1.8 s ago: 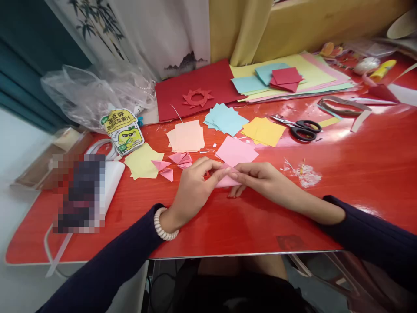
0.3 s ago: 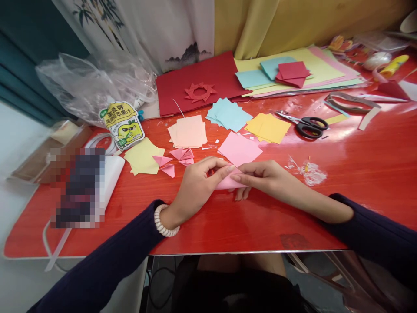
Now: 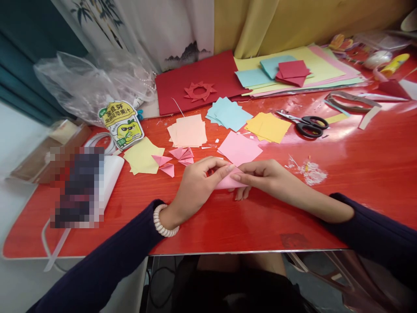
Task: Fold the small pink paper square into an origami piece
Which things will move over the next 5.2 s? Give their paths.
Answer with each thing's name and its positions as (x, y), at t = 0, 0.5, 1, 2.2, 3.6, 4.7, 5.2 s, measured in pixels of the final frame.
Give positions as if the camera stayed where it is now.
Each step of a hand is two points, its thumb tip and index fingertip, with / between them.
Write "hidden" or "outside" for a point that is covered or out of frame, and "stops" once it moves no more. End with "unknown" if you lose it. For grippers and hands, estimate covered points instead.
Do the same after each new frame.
small pink paper square: (230, 181) (230, 181) (231, 181) (236, 184) (226, 184) (227, 189) (232, 188)
left hand: (233, 166)/(234, 172) (234, 166)/(233, 172) (232, 167)/(231, 171) (227, 198)/(239, 193) (226, 174)/(224, 178) (224, 180)/(223, 181) (225, 192)/(231, 185)
right hand: (232, 176)/(235, 189) (232, 176)/(234, 189) (233, 178)/(239, 188) (245, 183)/(250, 188) (236, 182)/(239, 185) (244, 204)/(235, 198) (243, 202)/(240, 200)

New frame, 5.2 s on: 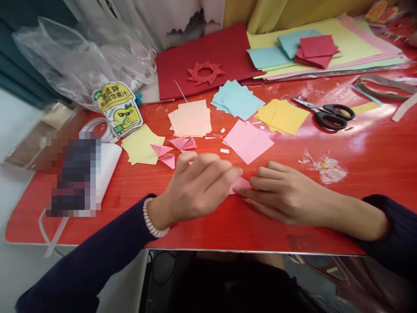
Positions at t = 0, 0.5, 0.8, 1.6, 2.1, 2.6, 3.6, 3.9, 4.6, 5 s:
small pink paper square: (237, 184) (229, 184) (227, 185) (232, 183) (251, 195) (230, 192) (227, 179) stops
left hand: (230, 188)/(237, 181) (211, 206)/(222, 203) (188, 212)/(203, 204) (231, 209)/(222, 167) (233, 193)/(241, 197) (216, 201)/(224, 202) (218, 197)/(221, 192) (219, 193)/(220, 192) (218, 198)/(225, 189) (217, 195)/(225, 189)
right hand: (248, 200)/(245, 197) (252, 200)/(241, 192) (259, 198)/(243, 190) (285, 199)/(280, 201) (271, 210)/(259, 185) (251, 225)/(227, 224) (244, 198)/(238, 189) (242, 194)/(233, 195) (236, 187)/(232, 177) (238, 187)/(232, 176)

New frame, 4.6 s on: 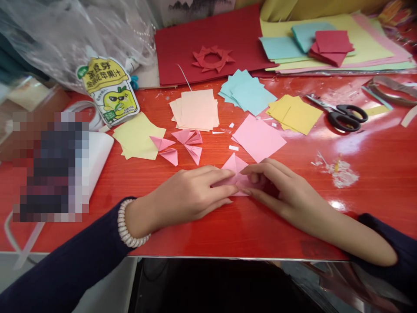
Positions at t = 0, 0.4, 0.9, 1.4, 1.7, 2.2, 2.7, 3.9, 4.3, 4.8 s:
small pink paper square: (236, 176) (236, 176) (235, 176) (235, 176) (236, 177) (240, 180) (237, 185) (236, 183) stops
left hand: (230, 200)/(236, 190) (227, 197)/(236, 190) (227, 200)/(233, 191) (231, 211)/(238, 196) (232, 207)/(242, 196) (221, 205)/(223, 204) (227, 189)/(228, 181) (226, 214)/(232, 203) stops
right hand: (248, 188)/(244, 177) (249, 188)/(244, 176) (247, 188)/(242, 176) (248, 188)/(241, 178) (247, 189)/(241, 172) (258, 189)/(251, 155) (263, 209)/(243, 194) (248, 194)/(245, 195) (247, 190)/(240, 186) (246, 188)/(240, 185)

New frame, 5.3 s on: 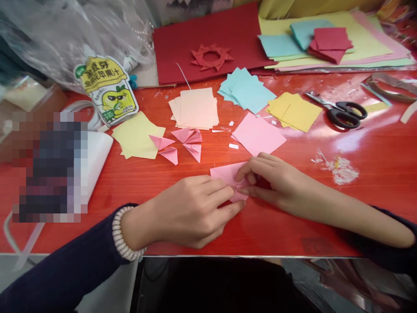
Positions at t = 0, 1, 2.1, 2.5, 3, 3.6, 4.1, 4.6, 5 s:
small pink paper square: (233, 180) (241, 182) (241, 194) (241, 194) (241, 188) (237, 187) stops
left hand: (228, 218)/(244, 203) (226, 214)/(224, 206) (220, 192)/(225, 189) (231, 215)/(228, 196) (226, 206)/(223, 199) (227, 220)/(227, 207) (226, 217)/(224, 206) (224, 215)/(235, 206) (226, 222)/(234, 209)
right hand: (244, 185)/(242, 183) (251, 195)/(230, 166) (256, 201)/(237, 188) (261, 216)/(242, 188) (261, 205)/(250, 203) (250, 192)/(249, 195) (250, 189)/(247, 194) (246, 188)/(249, 194) (247, 188)/(252, 188)

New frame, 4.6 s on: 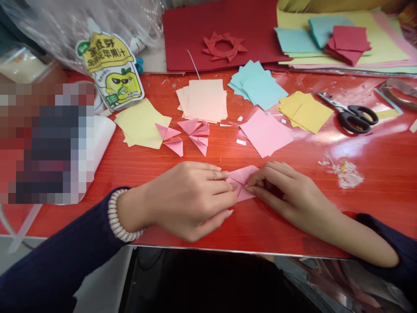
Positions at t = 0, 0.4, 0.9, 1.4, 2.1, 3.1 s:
small pink paper square: (240, 183) (241, 182) (246, 183) (248, 183) (246, 193) (245, 195)
left hand: (229, 211)/(239, 202) (230, 217)/(237, 205) (230, 214)/(239, 202) (226, 213)/(239, 202) (230, 204)/(237, 196) (227, 201)/(238, 194)
right hand: (252, 185)/(254, 191) (252, 185)/(257, 185) (269, 210)/(250, 197) (287, 198)/(272, 192) (276, 212)/(259, 194) (254, 192)/(245, 175)

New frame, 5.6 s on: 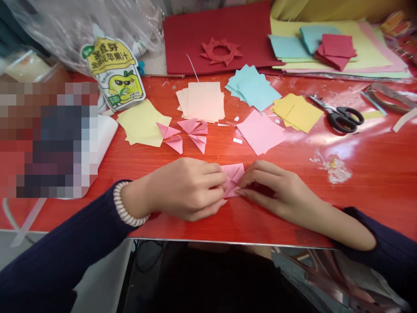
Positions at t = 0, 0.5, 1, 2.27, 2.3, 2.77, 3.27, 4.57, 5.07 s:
right hand: (243, 189)/(240, 189) (241, 186)/(242, 186) (246, 184)/(243, 188) (263, 184)/(252, 180) (259, 190)/(245, 182) (264, 172)/(264, 170) (257, 196)/(243, 187) (252, 191)/(245, 189) (250, 189)/(239, 167)

